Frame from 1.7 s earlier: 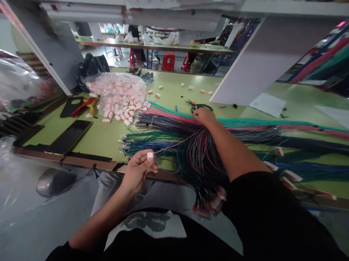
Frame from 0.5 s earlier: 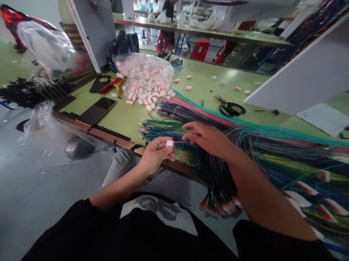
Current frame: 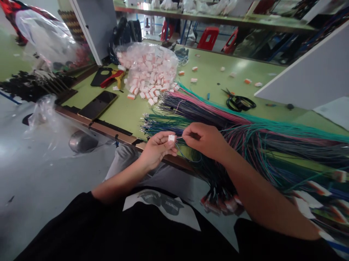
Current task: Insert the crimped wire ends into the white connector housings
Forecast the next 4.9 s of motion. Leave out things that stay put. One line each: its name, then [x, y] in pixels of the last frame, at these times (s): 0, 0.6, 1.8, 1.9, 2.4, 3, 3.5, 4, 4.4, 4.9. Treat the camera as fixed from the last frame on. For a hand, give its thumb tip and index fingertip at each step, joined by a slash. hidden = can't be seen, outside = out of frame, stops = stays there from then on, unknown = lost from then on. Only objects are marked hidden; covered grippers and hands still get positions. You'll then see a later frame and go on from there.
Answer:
white connector housing with wires: [172, 138] [172, 138] [176, 141] [180, 149] [192, 150] [215, 99] [231, 110] [264, 125] [246, 115] [223, 95]
black tape roll: [237, 104] [237, 104] [237, 104] [237, 104] [237, 104] [237, 104] [237, 104] [237, 104] [240, 103] [239, 113]
left hand: [177, 141]/[174, 135] [177, 142]/[174, 135] [181, 145]/[178, 139] [186, 153]/[186, 146] [197, 154]/[201, 145] [207, 113]/[209, 106] [224, 127]/[219, 134] [238, 138]/[236, 137] [231, 130]/[226, 128] [214, 112]/[212, 111]
right hand: [185, 136]/[186, 140] [183, 136]/[183, 140] [185, 135]/[184, 140] [194, 126]/[192, 130] [197, 125]/[191, 121] [206, 123]/[200, 132] [224, 127]/[220, 116] [250, 122]/[246, 119] [251, 104]/[247, 105] [242, 113]/[238, 118]

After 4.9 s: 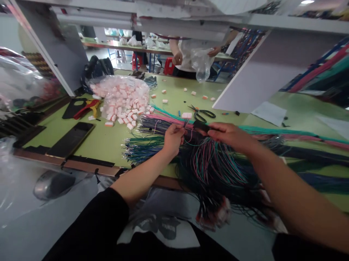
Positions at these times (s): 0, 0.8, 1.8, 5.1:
white connector housing with wires: [187, 115] [198, 121] [209, 127] [243, 187]
black tape roll: [201, 128] [198, 138] [188, 126] [250, 135]
left hand: [184, 129]/[182, 129] [187, 131]/[188, 136] [202, 138]/[194, 133] [223, 176]/[229, 173]
right hand: [203, 128]/[202, 132] [197, 141]/[196, 144] [197, 133]/[195, 127] [249, 124]/[253, 118]

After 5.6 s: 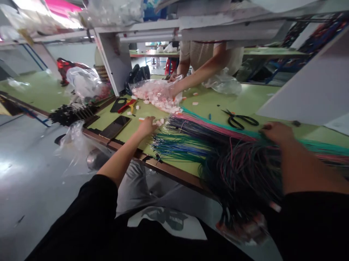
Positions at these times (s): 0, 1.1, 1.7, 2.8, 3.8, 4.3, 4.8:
white and orange connector housing: [149, 120] [148, 147] [157, 158] [158, 160] [153, 169] [153, 159] [154, 158]
black tape roll: [267, 133] [252, 135] stops
green crimped wire: hidden [175, 173] [167, 161] [167, 165] [166, 175] [165, 164] hidden
green crimped wire: hidden hidden hidden hidden [185, 146] [169, 153] [163, 155]
left hand: [154, 125]/[156, 121] [148, 151]/[149, 141] [158, 160]/[158, 148] [160, 164]/[161, 154] [155, 172]/[158, 166] [155, 161]/[156, 152] [155, 160]/[157, 152]
right hand: [261, 128]/[262, 126] [181, 169]/[179, 175] [171, 160]/[170, 167] [173, 165]/[173, 171] [189, 148]/[189, 151] [173, 155]/[171, 157] [167, 157]/[162, 154]

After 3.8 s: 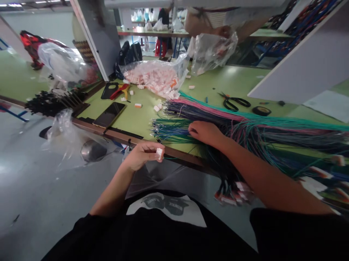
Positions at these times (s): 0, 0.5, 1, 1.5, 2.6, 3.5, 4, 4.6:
white and orange connector housing: [160, 154] [158, 144] [159, 143] [161, 142] [163, 141] [165, 147] [165, 150] [161, 146]
green crimped wire: [173, 158] [170, 148] hidden hidden hidden hidden hidden hidden
green crimped wire: [187, 130] [173, 137] [168, 139] [168, 141] [170, 143] [169, 147] [179, 150] [177, 145]
left hand: [162, 156]/[164, 150] [160, 145]/[160, 137] [161, 144]/[161, 136] [163, 144]/[162, 135] [166, 144]/[165, 136] [169, 150]/[167, 142] [168, 152]/[168, 149] [166, 148]/[164, 145]
right hand: [190, 132]/[190, 135] [178, 138]/[176, 140] [173, 141]/[166, 138] [174, 142]/[169, 142] [175, 143]/[177, 148] [173, 148]/[173, 154] [179, 138]/[179, 142] [193, 120]/[189, 119]

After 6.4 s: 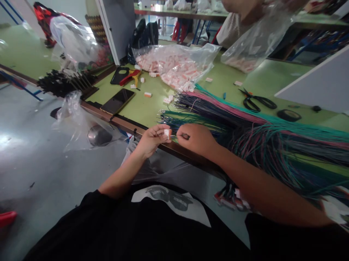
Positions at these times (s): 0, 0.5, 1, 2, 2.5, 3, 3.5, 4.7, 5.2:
white and orange connector housing: [167, 134] [169, 137] [171, 139] [177, 135] [177, 129] [178, 130] [178, 131] [182, 134] [183, 135]
gray crimped wire: hidden hidden [202, 108] [203, 121] [186, 128] [186, 131] [208, 118] [185, 136] [186, 136]
left hand: [171, 136]/[169, 128] [175, 141]/[170, 132] [175, 142]/[172, 134] [181, 137]/[179, 129] [182, 131]/[178, 124] [183, 132]/[179, 124] [182, 133]/[178, 125] [188, 134]/[183, 128] [188, 136]/[183, 131]
right hand: [181, 136]/[181, 140] [176, 139]/[175, 143] [206, 111]/[202, 113] [209, 122]/[205, 123] [191, 130]/[188, 132] [192, 130]/[192, 136] [218, 110]/[217, 113] [189, 135]/[189, 141] [189, 137]/[190, 141]

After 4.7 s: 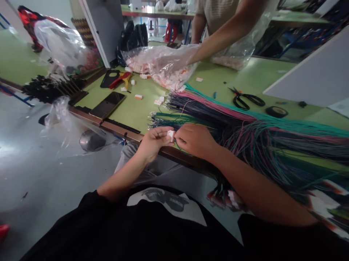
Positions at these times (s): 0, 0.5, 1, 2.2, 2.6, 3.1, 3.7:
dark crimped wire: hidden hidden [193, 106] [185, 128] [178, 132] [178, 134] [178, 137]
right hand: [179, 136]/[179, 142] [179, 138]/[180, 142] [199, 106]/[194, 110] [191, 128]/[187, 130] [182, 133]/[182, 135] [184, 135]/[184, 139] [182, 138]/[180, 141]

